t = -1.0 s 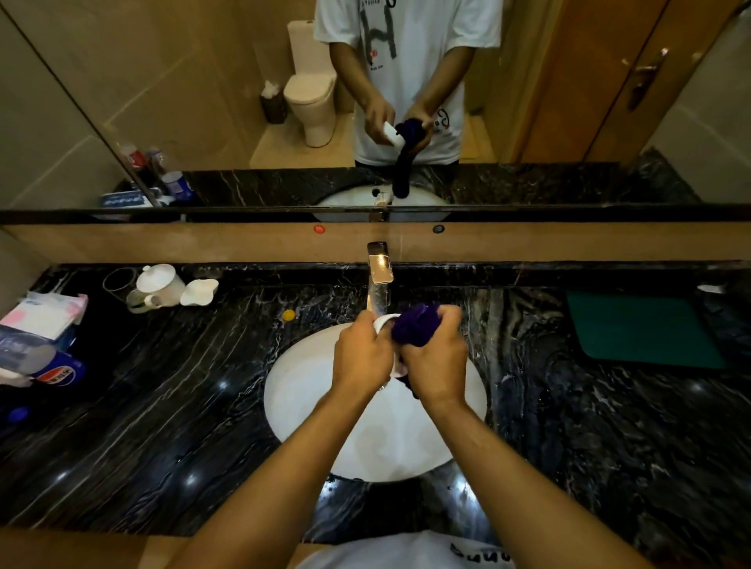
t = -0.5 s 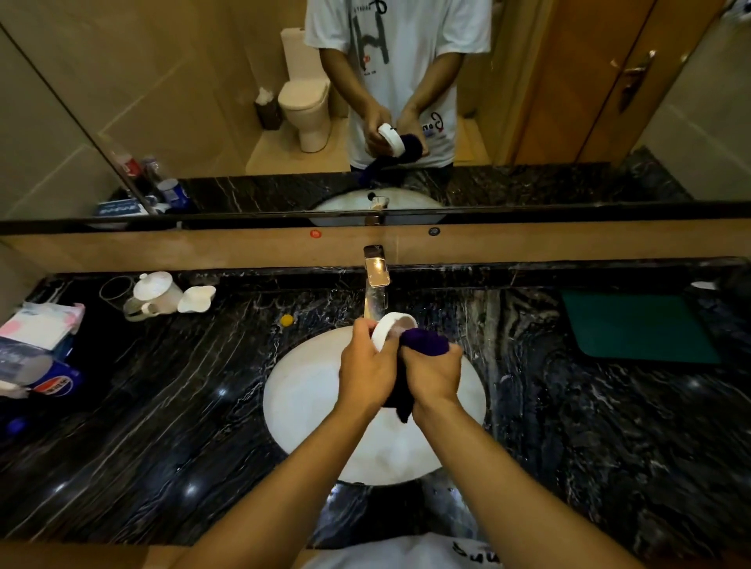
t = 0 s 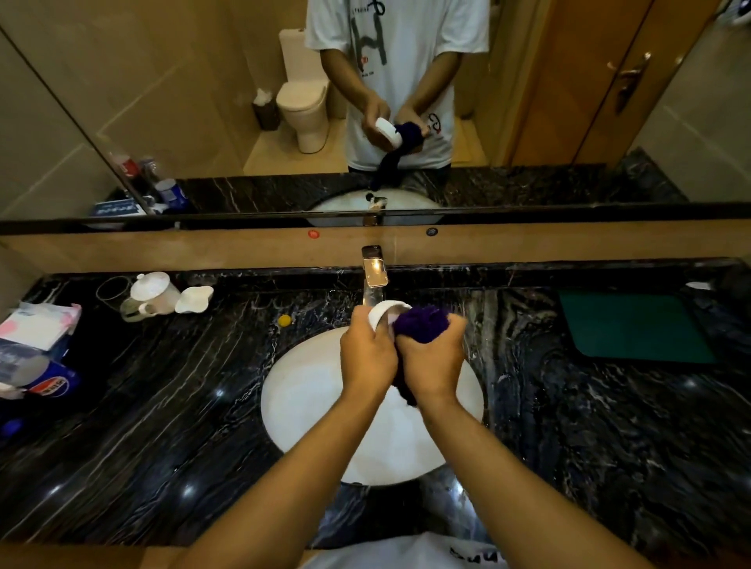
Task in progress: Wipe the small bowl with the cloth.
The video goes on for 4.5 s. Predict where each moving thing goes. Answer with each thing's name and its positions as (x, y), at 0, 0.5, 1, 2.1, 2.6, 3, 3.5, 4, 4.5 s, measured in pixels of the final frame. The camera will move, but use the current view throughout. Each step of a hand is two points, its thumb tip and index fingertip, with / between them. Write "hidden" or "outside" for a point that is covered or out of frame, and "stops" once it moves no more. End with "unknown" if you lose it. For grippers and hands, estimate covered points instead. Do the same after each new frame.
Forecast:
small white bowl: (388, 318) (383, 319) (383, 328) (360, 330) (368, 322) (374, 321) (377, 324) (374, 330) (381, 293)
purple cloth: (419, 326) (412, 320) (413, 341) (393, 390) (407, 329) (415, 324) (416, 341) (415, 331) (420, 311)
left hand: (382, 314)/(381, 315) (388, 311)/(389, 328) (380, 324)/(378, 333) (346, 316)/(355, 320) (379, 319)/(389, 316) (387, 313)/(384, 310) (386, 314)/(389, 305) (382, 329)/(392, 319) (367, 289)/(382, 299)
right hand: (392, 333)/(433, 317) (393, 329)/(422, 307) (384, 344)/(422, 331) (392, 367)/(392, 350) (385, 336)/(408, 310) (391, 332)/(422, 311) (389, 341)/(400, 320) (388, 338)/(419, 308) (385, 318)/(426, 305)

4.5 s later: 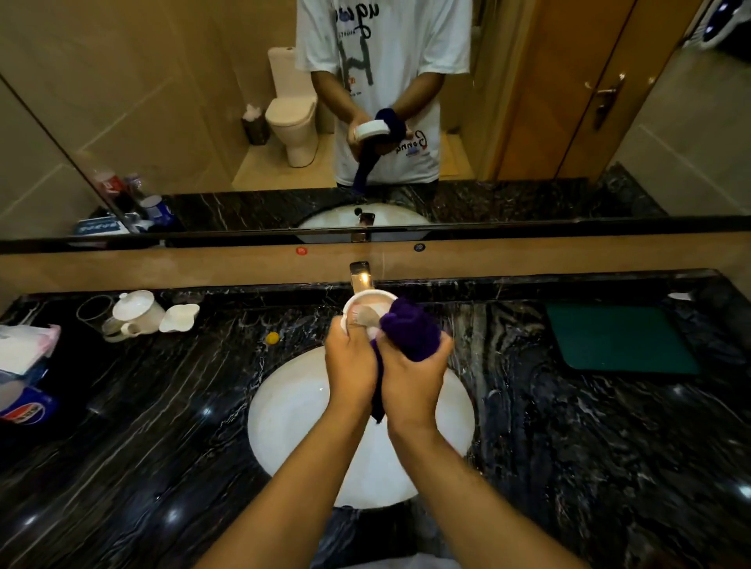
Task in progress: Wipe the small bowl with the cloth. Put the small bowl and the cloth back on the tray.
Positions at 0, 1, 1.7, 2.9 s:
small white bowl: (368, 312) (372, 339) (447, 374) (594, 322)
purple cloth: (408, 330) (408, 350) (514, 393) (673, 311)
left hand: (355, 308)/(370, 318) (367, 344)/(381, 341) (439, 357)/(449, 357) (587, 319)/(588, 316)
right hand: (373, 338)/(414, 324) (377, 365)/(413, 346) (531, 382)/(538, 372) (626, 313)/(617, 315)

